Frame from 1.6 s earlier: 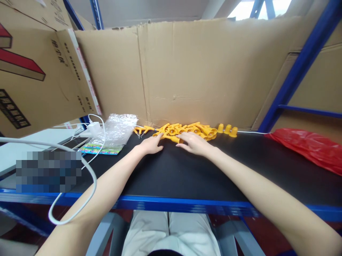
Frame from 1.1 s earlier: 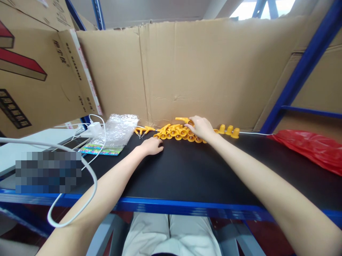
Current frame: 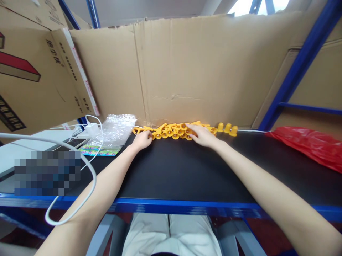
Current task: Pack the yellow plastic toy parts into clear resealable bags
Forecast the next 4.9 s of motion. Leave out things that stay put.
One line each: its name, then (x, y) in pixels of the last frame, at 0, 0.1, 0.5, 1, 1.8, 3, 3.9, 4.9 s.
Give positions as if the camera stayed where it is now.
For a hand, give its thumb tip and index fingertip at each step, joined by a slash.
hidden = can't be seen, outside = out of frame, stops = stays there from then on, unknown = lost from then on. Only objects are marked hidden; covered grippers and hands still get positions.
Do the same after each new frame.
yellow T-handle with metal spiral: (146, 129) (146, 129) (146, 129) (145, 132) (145, 141) (146, 143) (153, 142) (159, 138)
yellow bell-shaped sleeve: (220, 127) (220, 127) (220, 127) (220, 127) (220, 127) (222, 130) (219, 121) (182, 135)
left hand: (151, 138)/(152, 137) (152, 139)/(154, 137) (143, 138)/(145, 135) (144, 136)/(146, 135) (146, 139)/(147, 137) (146, 142)/(148, 141) (148, 143)/(152, 139) (157, 139)/(156, 137)
right hand: (191, 135)/(186, 124) (191, 136)/(186, 125) (192, 137)/(187, 126) (193, 137)/(187, 127) (195, 131)/(191, 123) (220, 130)/(221, 130) (220, 125)/(220, 119) (185, 139)/(181, 134)

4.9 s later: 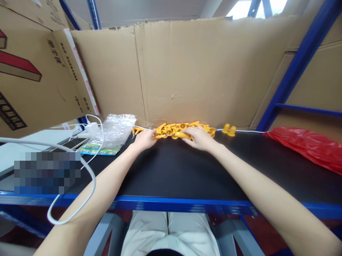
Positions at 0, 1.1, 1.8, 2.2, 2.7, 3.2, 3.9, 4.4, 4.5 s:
yellow T-handle with metal spiral: (158, 137) (164, 137) (164, 135) stops
left hand: (157, 139)/(156, 137) (166, 140)/(165, 137) (163, 137)/(163, 132) stops
right hand: (184, 139)/(180, 134) (184, 138)/(177, 132) (183, 140)/(179, 129) (184, 129)/(183, 135) (184, 133)/(184, 132) (183, 134)/(182, 129) (184, 127)/(186, 137) (184, 136)/(182, 129) (184, 135)/(183, 129)

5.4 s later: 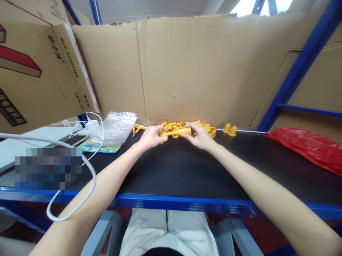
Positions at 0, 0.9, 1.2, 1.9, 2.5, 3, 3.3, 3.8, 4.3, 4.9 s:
yellow T-handle with metal spiral: (166, 134) (168, 132) (167, 134) (167, 135) (170, 134) (169, 133) (165, 133) (168, 138) (169, 141) (172, 120)
yellow bell-shaped sleeve: (183, 132) (184, 131) (184, 134) (184, 137) (187, 135) (186, 135) (181, 134) (180, 139) (180, 142) (179, 121)
yellow T-handle with metal spiral: (138, 129) (138, 129) (138, 129) (138, 129) (138, 129) (138, 129) (138, 129) (138, 129) (142, 131) (147, 137)
left hand: (166, 137)/(165, 133) (165, 134)/(165, 130) (165, 137)/(165, 131) (165, 138)/(166, 134) (167, 136)/(167, 131) (166, 135)/(167, 130) (165, 135)/(165, 128) (144, 137)/(141, 133) (147, 138)/(145, 138) (150, 139)/(148, 140)
right hand: (182, 135)/(183, 129) (180, 133)/(184, 131) (180, 137)/(181, 133) (179, 141)/(178, 138) (181, 139)/(180, 137) (181, 138)/(180, 137) (182, 140)/(181, 132) (182, 144)/(184, 140) (180, 144)/(183, 142) (173, 119)/(180, 121)

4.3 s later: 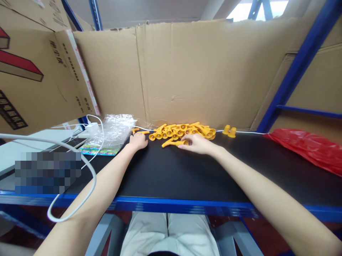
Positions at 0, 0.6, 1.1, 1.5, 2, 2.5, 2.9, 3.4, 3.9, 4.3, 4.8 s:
yellow T-handle with metal spiral: (169, 143) (172, 122) (170, 127) (173, 126) (173, 126) (173, 126) (173, 126) (173, 126) (173, 126) (173, 126) hidden
yellow bell-shaped sleeve: (180, 144) (178, 123) (175, 128) (173, 133) (173, 133) (173, 133) (173, 133) (173, 133) (173, 133) (173, 133) hidden
yellow T-handle with metal spiral: (142, 134) (147, 139) (147, 142) (149, 143) (150, 145) (148, 146) (151, 148) (153, 149) (164, 149) (164, 143) (164, 140)
yellow bell-shaped sleeve: (232, 132) (232, 132) (232, 132) (232, 132) (232, 132) (232, 132) (232, 132) (231, 132) (227, 131) (224, 131) (185, 134)
left hand: (147, 140)/(145, 140) (150, 141)/(148, 142) (150, 142)/(149, 142) (152, 143)/(150, 142) (152, 138)/(152, 139) (147, 146)/(147, 144) (145, 150)/(148, 147) (145, 152)/(149, 149) (160, 152)/(160, 150) (160, 145)/(160, 141) (159, 143)/(159, 138)
right hand: (179, 146)/(182, 144) (172, 121)/(179, 123) (168, 128)/(172, 127) (190, 116)/(190, 115) (221, 128)/(222, 124) (218, 136)/(217, 132) (221, 135)/(222, 128) (225, 135)/(234, 132) unknown

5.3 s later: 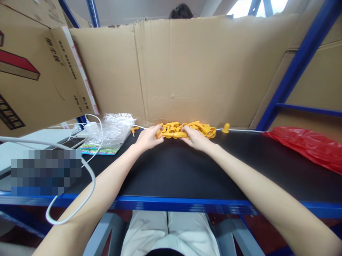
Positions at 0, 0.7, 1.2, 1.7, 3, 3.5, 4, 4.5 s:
right hand: (182, 138)/(180, 134) (184, 136)/(183, 126) (182, 128)/(186, 137) (183, 136)/(183, 128) (183, 134)/(181, 128) (183, 132)/(180, 132) (183, 131)/(180, 129) (183, 131)/(183, 134)

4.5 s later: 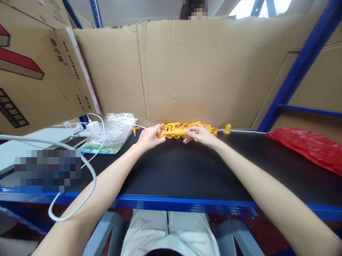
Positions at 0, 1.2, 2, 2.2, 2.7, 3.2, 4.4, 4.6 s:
yellow T-handle with metal spiral: (164, 133) (164, 133) (163, 133) (163, 133) (163, 135) (169, 128) (164, 125) (164, 124)
yellow bell-shaped sleeve: (181, 132) (180, 133) (179, 133) (179, 133) (178, 134) (180, 131) (169, 129) (167, 129)
yellow T-handle with metal spiral: (135, 131) (135, 131) (135, 131) (135, 131) (135, 131) (136, 129) (142, 138) (140, 137)
left hand: (163, 137)/(163, 130) (163, 137)/(163, 132) (162, 138)/(161, 131) (162, 138)/(161, 131) (162, 138)/(162, 132) (150, 137)/(145, 132) (154, 138)/(151, 140) (156, 138)/(153, 141)
right hand: (185, 132)/(184, 134) (185, 124)/(185, 139) (184, 137)/(179, 127) (184, 137)/(181, 128) (183, 139)/(180, 128) (186, 135)/(185, 128) (164, 130)/(168, 127) (172, 120)/(176, 118)

